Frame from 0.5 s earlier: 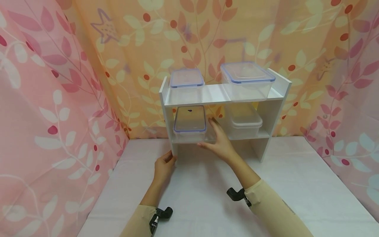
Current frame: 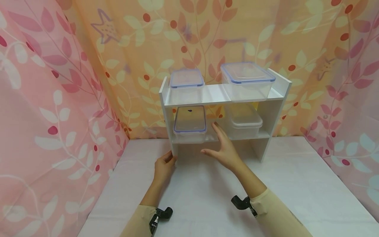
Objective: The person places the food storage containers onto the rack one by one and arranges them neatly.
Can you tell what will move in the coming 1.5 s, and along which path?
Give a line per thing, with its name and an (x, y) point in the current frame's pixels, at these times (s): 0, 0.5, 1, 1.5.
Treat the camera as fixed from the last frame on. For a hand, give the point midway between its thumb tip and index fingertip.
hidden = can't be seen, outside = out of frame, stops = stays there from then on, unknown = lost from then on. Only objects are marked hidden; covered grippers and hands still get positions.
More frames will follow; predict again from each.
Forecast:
right hand: (206, 137) (212, 145) (220, 152) (230, 157)

